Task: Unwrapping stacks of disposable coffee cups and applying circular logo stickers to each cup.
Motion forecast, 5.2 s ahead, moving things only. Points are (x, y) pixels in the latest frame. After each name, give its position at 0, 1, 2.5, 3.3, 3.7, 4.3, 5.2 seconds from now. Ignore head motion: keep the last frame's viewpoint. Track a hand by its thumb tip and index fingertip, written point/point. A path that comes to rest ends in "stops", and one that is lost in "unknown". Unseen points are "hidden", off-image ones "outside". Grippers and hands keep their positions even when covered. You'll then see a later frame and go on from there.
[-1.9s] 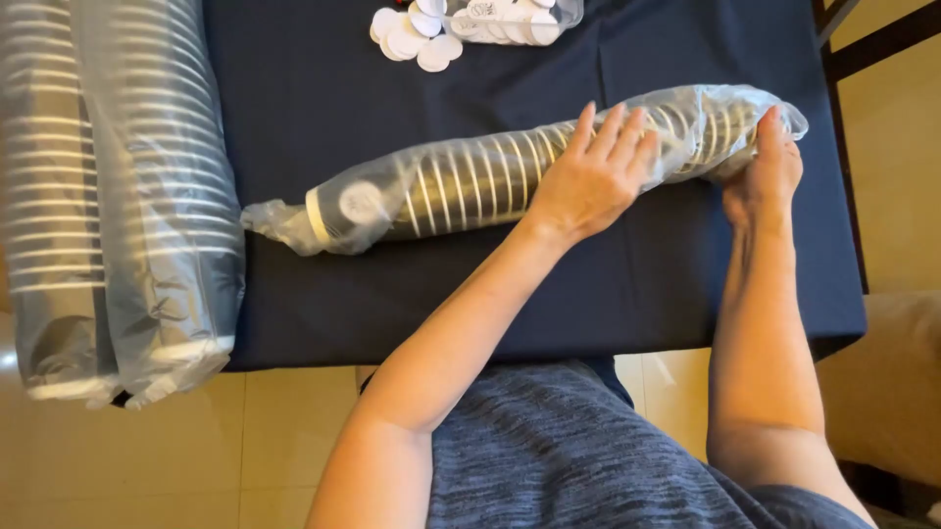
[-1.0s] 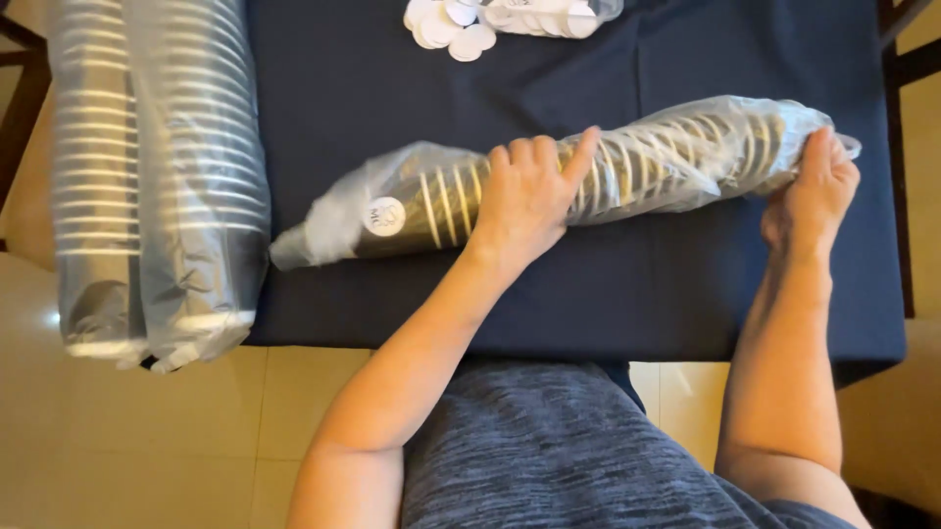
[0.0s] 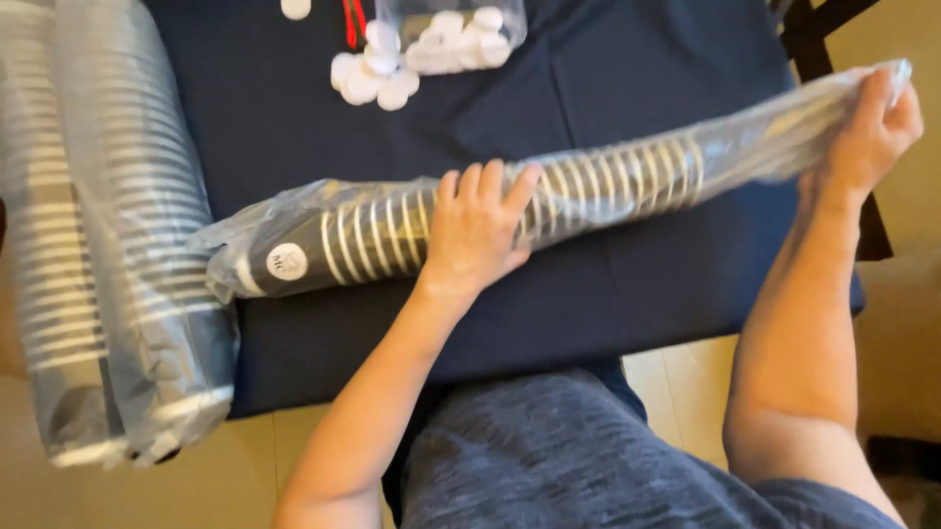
bagged stack of black cups with logo stickers: (478, 217) (435, 214) (428, 211) (456, 214) (487, 228) (481, 238) (480, 246)
left hand: (510, 243)/(536, 171) (700, 188)/(693, 163) (699, 212)/(690, 214) (718, 227)/(694, 219) (758, 228)/(739, 182) (754, 203)/(779, 120) (731, 201)/(780, 165)
right hand: (878, 65)/(871, 70) (777, 149)/(773, 123) (810, 134)/(798, 158) (703, 157)/(693, 159) (732, 226)/(754, 249) (726, 211)/(738, 214) (747, 204)/(760, 181)

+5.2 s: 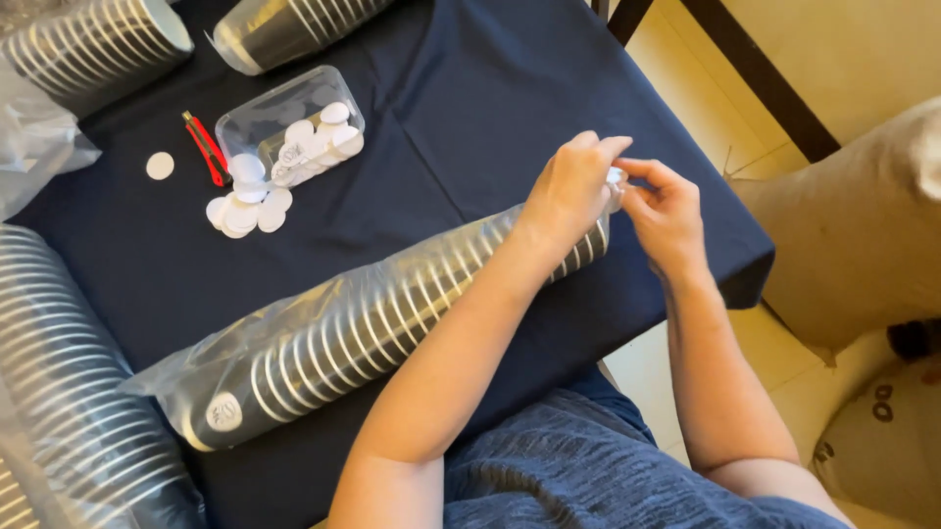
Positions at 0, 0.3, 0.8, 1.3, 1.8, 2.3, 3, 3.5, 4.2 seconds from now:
bagged stack of black cups with logo stickers: (394, 316) (387, 319) (392, 309) (390, 319) (388, 324) (381, 319) (385, 302) (418, 267) (595, 113)
left hand: (606, 186)/(631, 141) (607, 171)/(606, 168) (608, 187)/(627, 160) (613, 183)/(631, 129) (617, 183)/(620, 186) (602, 180)/(602, 152) (417, 333)/(397, 209) (417, 367)/(379, 293) (541, 335)/(537, 278)
right hand: (618, 187)/(619, 162) (612, 196)/(619, 168) (623, 172)/(630, 174) (612, 194)/(613, 153) (621, 176)/(622, 145) (652, 164)/(656, 134) (624, 220)/(616, 268) (468, 294)/(478, 250) (583, 144)/(595, 50)

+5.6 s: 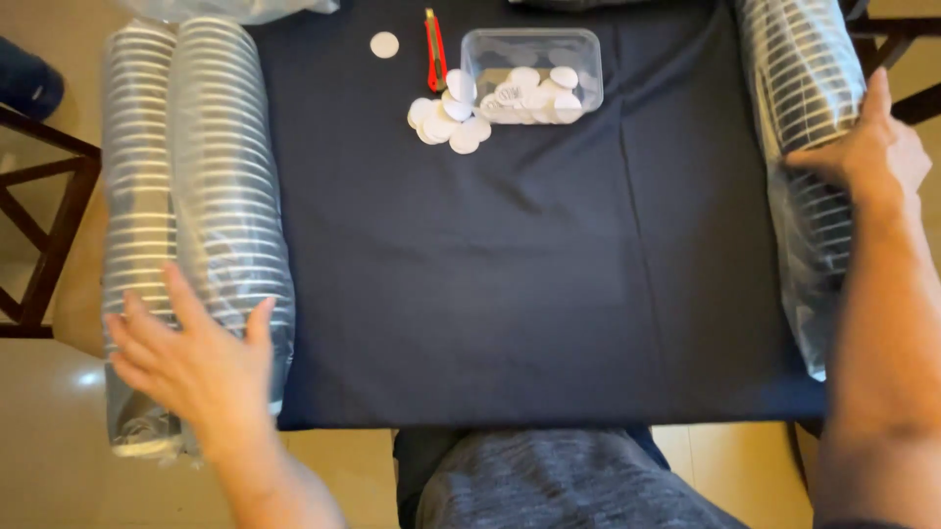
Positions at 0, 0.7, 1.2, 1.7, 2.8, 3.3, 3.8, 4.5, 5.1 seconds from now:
bagged stack of black cups with logo stickers: (812, 132) (785, 21) (728, 4) outside (661, 3) stops
stack of plain black paper cups: (232, 213) (230, 201) (296, 235) (348, 268) (502, 343) (430, 223) (401, 190) (392, 219) (391, 220)
clear plastic cup sleeve: (232, 220) (231, 201) (294, 234) (345, 267) (502, 344) (426, 220) (395, 187) (387, 218) (388, 219)
left hand: (271, 295)/(175, 268) (285, 321)/(197, 265) (309, 380)/(236, 306) (309, 420)/(249, 334) (358, 417)/(404, 330) (318, 156)/(351, 134) (523, 284)/(514, 265) (576, 348)/(573, 330) (562, 343)/(564, 345)
right hand: (786, 153)/(889, 57) (795, 80)/outside unknown

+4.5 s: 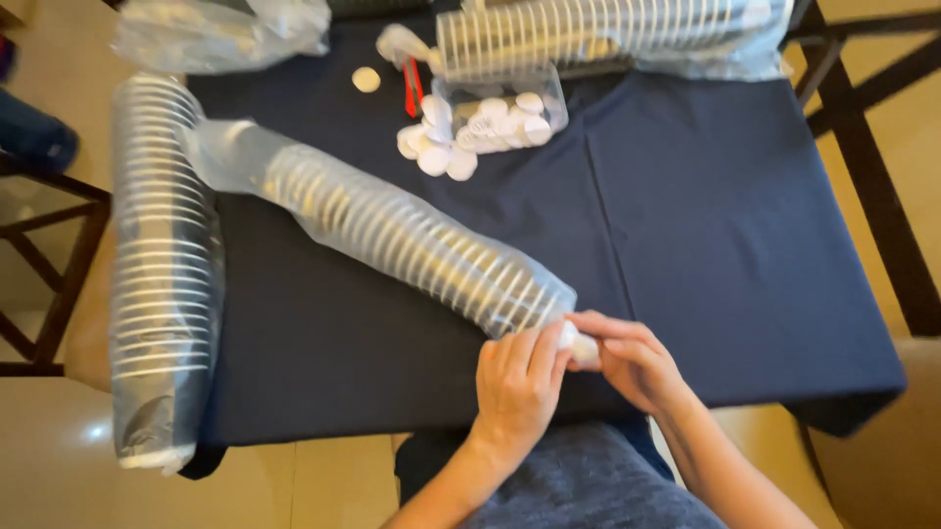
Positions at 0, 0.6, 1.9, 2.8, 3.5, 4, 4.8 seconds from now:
stack of plain black paper cups: (390, 232) (389, 234) (398, 230) (401, 223) (409, 220) (396, 214) (411, 210)
clear plastic cup sleeve: (385, 231) (386, 233) (396, 228) (401, 223) (447, 238) (460, 244) (472, 238)
left hand: (564, 339)/(560, 323) (551, 337)/(553, 339) (573, 335)/(569, 342) (568, 353)/(566, 354) (621, 307)/(640, 294) (581, 275)/(578, 303) (615, 278)/(620, 299)
right hand: (599, 344)/(570, 319) (567, 342)/(557, 316) (582, 332)/(592, 264) (616, 322)/(608, 282) (726, 315)/(706, 310) (859, 280)/(844, 255) (847, 289)/(833, 234)

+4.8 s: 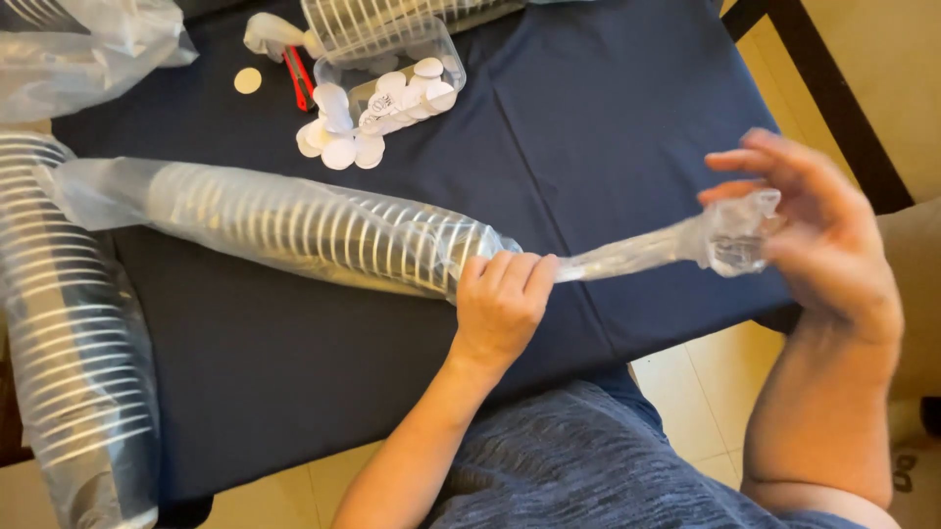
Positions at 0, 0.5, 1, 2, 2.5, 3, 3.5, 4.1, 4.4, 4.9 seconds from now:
stack of plain black paper cups: (294, 226) (304, 211) (310, 208) (302, 195) (353, 221) (386, 186) (411, 209) (446, 289) (458, 274) (467, 271)
clear plastic cup sleeve: (375, 240) (393, 228) (400, 227) (437, 221) (471, 215) (516, 180) (500, 182) (460, 273) (464, 269) (452, 288)
left hand: (536, 247)/(546, 267) (547, 257)/(555, 236) (521, 276)/(514, 215) (445, 242)/(445, 181) (484, 251)/(457, 176) (213, 197)/(175, 191) (183, 278)/(201, 273) (174, 478)/(183, 472) (228, 457)/(230, 441) (308, 449)/(278, 443)
right hand: (770, 207)/(748, 149) (804, 167)/(796, 181) (814, 233)/(816, 239) (723, 282)/(700, 231) (850, 180)/(843, 203) (774, 127)/(889, 95) (537, 226)/(506, 138) (434, 370)/(345, 342) (323, 410)/(277, 425) (306, 449)/(261, 445)

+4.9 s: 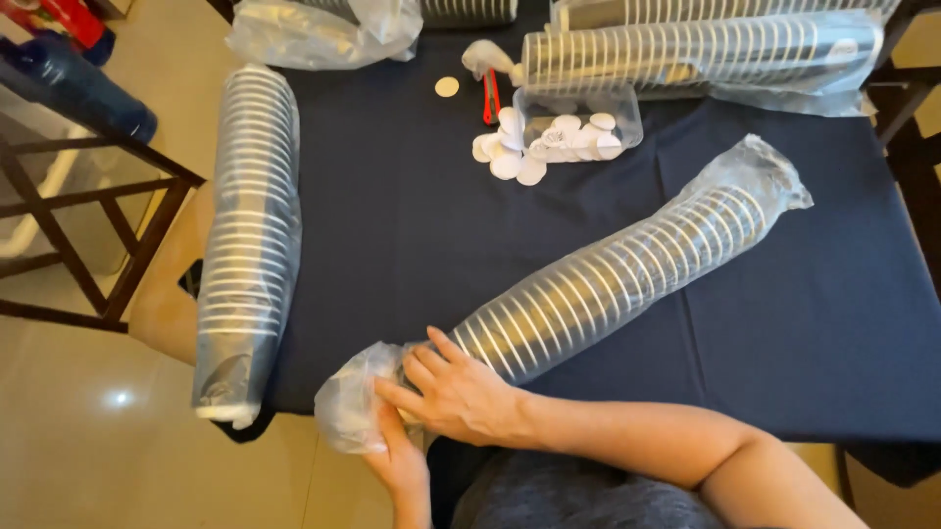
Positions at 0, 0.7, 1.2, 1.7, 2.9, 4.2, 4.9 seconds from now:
stack of plain black paper cups: (585, 294) (551, 297) (544, 292) (552, 281) (569, 280) (563, 286) (600, 276)
clear plastic cup sleeve: (566, 304) (497, 341) (444, 367) (456, 366) (388, 349) (288, 302) (301, 209)
left hand: (384, 403)/(359, 389) (376, 433)/(354, 413) (351, 369)/(343, 356) (408, 318)/(396, 297) (348, 406)/(324, 383) (243, 369)/(231, 357) (310, 277)/(306, 251)
right hand: (407, 397)/(375, 378) (493, 388)/(442, 319) (520, 384)/(447, 323) (529, 358)/(469, 291) (528, 361)/(491, 303) (550, 347)/(503, 270) (580, 326)/(551, 258)

